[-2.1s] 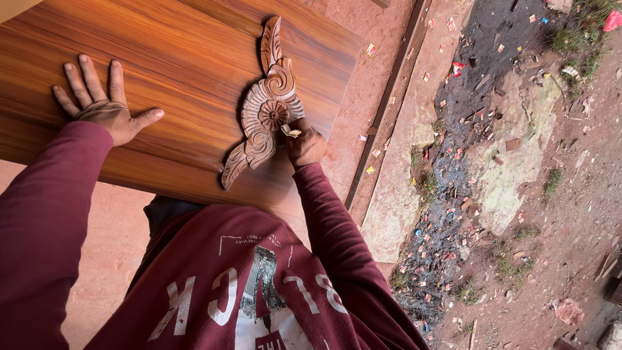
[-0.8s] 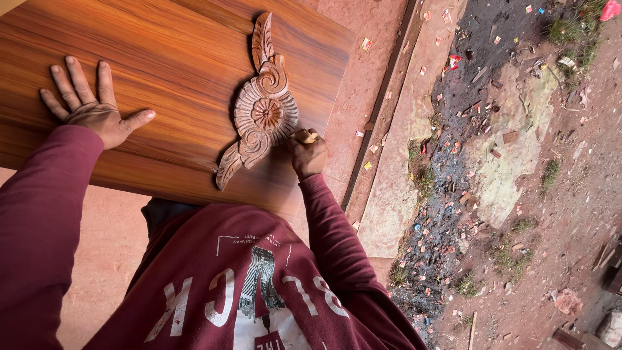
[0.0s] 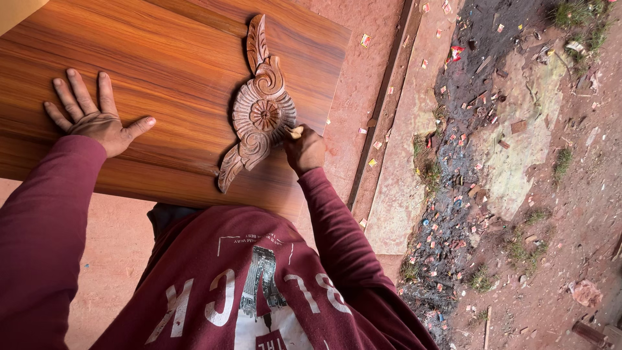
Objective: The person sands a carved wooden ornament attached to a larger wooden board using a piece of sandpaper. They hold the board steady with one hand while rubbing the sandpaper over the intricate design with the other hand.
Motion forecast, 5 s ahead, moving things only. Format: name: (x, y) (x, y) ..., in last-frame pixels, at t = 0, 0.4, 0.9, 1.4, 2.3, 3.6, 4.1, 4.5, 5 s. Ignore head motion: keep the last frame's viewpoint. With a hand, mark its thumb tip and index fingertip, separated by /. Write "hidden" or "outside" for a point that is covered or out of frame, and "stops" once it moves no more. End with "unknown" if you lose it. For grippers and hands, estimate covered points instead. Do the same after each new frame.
small folded sandpaper piece: (294, 132) (307, 126) (317, 135) (314, 129) (289, 120) (303, 127) (319, 124) (242, 145) (291, 116)
left hand: (155, 122)/(102, 72) (156, 123)/(103, 71) (157, 124)/(106, 73) (156, 124)/(105, 74) (158, 125)/(108, 73) (149, 122)/(99, 67) (146, 124)/(95, 67) (268, 169)/(259, 154) (291, 121)/(291, 114)
right hand: (283, 139)/(293, 135) (296, 132)/(296, 129) (304, 136)/(308, 137) (304, 129)/(311, 128) (289, 120)/(293, 113) (300, 119)/(299, 116) (314, 117)/(311, 117) (247, 171)/(258, 144) (284, 199)/(324, 164)

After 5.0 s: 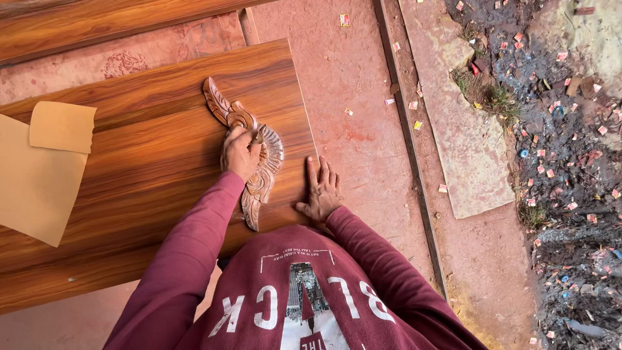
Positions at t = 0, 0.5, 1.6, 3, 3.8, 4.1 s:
small folded sandpaper piece: (257, 138) (262, 147) (263, 123) (268, 146) (240, 119) (245, 117)
left hand: (258, 142)/(256, 136) (251, 152)/(261, 140) (261, 133)/(261, 131) (257, 130)/(251, 138) (244, 129)/(239, 126) (248, 130)/(242, 130)

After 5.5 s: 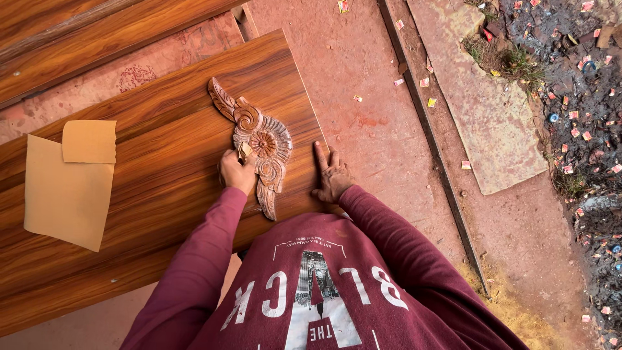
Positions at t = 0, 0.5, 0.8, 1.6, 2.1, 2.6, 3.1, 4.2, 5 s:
small folded sandpaper piece: (244, 152) (257, 129) (269, 139) (227, 147) (262, 123) (243, 116) (253, 124) (236, 131) (273, 132)
left hand: (252, 157)/(248, 157) (272, 137)/(266, 140) (271, 149)/(267, 152) (239, 148)/(235, 147) (266, 129)/(259, 127) (251, 129)/(246, 128) (258, 135)/(253, 134) (249, 133)/(246, 136) (271, 155)/(272, 146)
right hand: (314, 196)/(319, 142) (313, 195)/(317, 141) (314, 194)/(317, 141) (320, 190)/(329, 146) (359, 238)/(386, 214) (361, 248)/(382, 225) (359, 246)/(381, 221) (358, 238)/(376, 213) (362, 242)/(382, 216)

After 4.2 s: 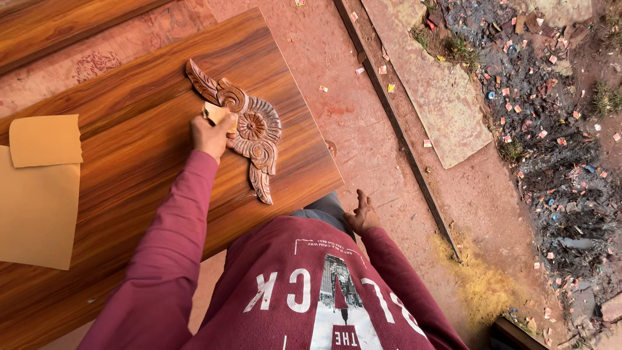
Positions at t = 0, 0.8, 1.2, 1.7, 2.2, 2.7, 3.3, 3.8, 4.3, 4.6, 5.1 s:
small folded sandpaper piece: (219, 116) (254, 117) (244, 107) (265, 102) (237, 97) (232, 122) (227, 122) (236, 115) (274, 140) (278, 140) (271, 144)
left hand: (233, 118)/(229, 121) (254, 142)/(254, 132) (248, 114)/(243, 102) (263, 125)/(258, 122) (244, 110)/(235, 102) (244, 124)/(235, 118) (237, 125)/(227, 115) (250, 123)/(240, 114) (261, 138)/(262, 126) (266, 145)/(269, 132) (259, 143)/(259, 130)
right hand: (347, 216)/(362, 190) (352, 219)/(366, 192) (352, 217)/(366, 191) (356, 224)/(372, 197) (352, 223)/(367, 199) (357, 217)/(372, 192) (356, 215)/(369, 192) (354, 219)/(365, 194) (353, 223)/(364, 199) (354, 217)/(365, 194) (353, 218)/(364, 194)

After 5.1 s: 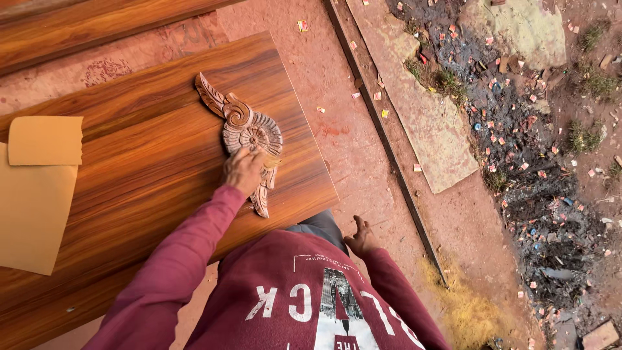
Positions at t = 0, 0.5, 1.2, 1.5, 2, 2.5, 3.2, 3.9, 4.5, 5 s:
small folded sandpaper piece: (270, 159) (248, 123) (244, 127) (242, 129) (239, 131) (248, 139) (257, 151) (218, 116) (234, 115) (236, 116)
left hand: (258, 158)/(259, 146) (247, 127)/(244, 121) (252, 132)/(263, 129) (243, 131)/(244, 121) (245, 138)/(239, 133) (246, 140)/(245, 140) (240, 142)/(249, 139) (231, 119)/(229, 122) (243, 128)/(238, 129) (244, 125)/(235, 130)

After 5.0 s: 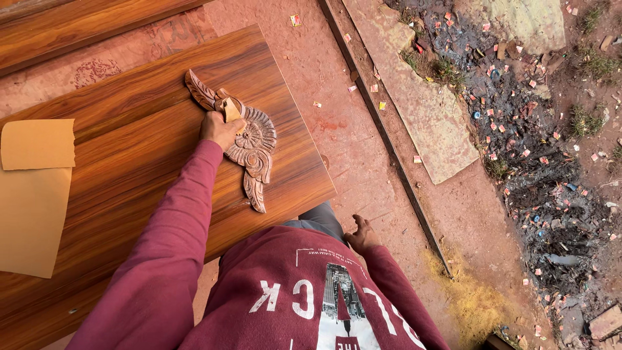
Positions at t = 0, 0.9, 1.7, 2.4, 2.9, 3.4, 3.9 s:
small folded sandpaper piece: (232, 112) (245, 119) (268, 140) (329, 214) (353, 217) (341, 228) (348, 241)
left hand: (241, 121)/(231, 126) (248, 119)/(244, 121) (270, 149)/(267, 134) (331, 229)/(327, 219) (359, 258)/(346, 235) (352, 251)/(344, 246) (367, 273)/(352, 251)
right hand: (345, 234)/(355, 213) (345, 234)/(355, 213) (340, 222)/(345, 201) (337, 208)/(339, 210) (348, 208)/(350, 208) (353, 212)/(345, 214) (347, 229)/(351, 226)

